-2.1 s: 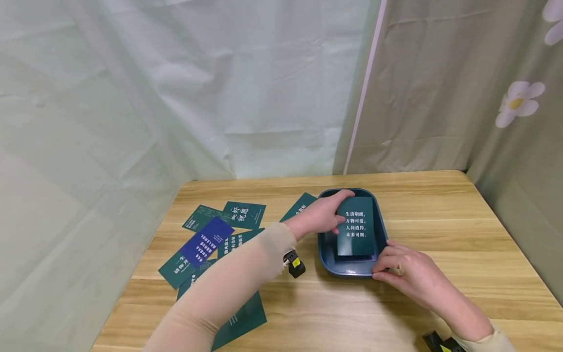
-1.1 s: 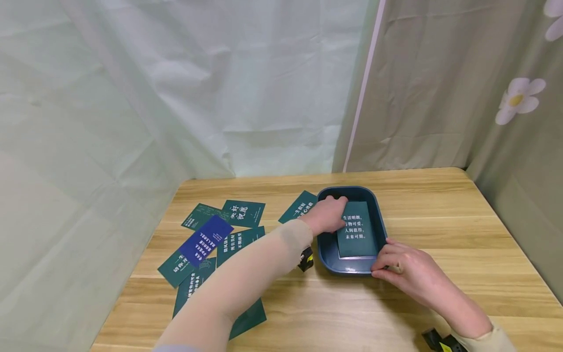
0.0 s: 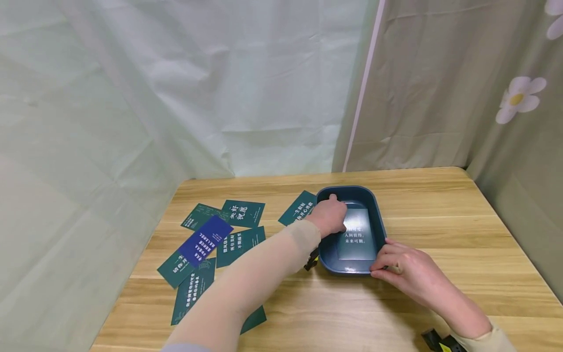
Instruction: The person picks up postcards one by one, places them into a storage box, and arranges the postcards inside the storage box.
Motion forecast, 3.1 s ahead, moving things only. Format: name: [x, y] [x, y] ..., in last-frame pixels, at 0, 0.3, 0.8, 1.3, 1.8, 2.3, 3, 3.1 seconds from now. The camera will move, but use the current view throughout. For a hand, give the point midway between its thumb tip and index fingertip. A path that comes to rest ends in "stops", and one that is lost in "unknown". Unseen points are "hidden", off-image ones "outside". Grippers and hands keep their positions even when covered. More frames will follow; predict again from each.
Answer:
left hand: [334, 222] [334, 222] [338, 222] [338, 222] [338, 221] [339, 221] [328, 193] [324, 191]

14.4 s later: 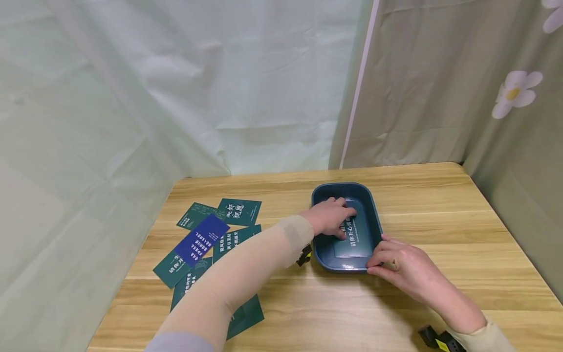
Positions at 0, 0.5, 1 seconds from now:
left hand: [344, 226] [346, 220] [334, 194]

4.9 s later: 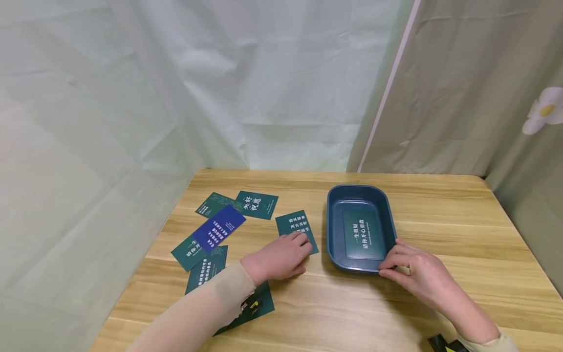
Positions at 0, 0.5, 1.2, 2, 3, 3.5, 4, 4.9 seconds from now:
left hand: [300, 262] [301, 251] [288, 224] [288, 226] [289, 226] [290, 224] [288, 218] [282, 209]

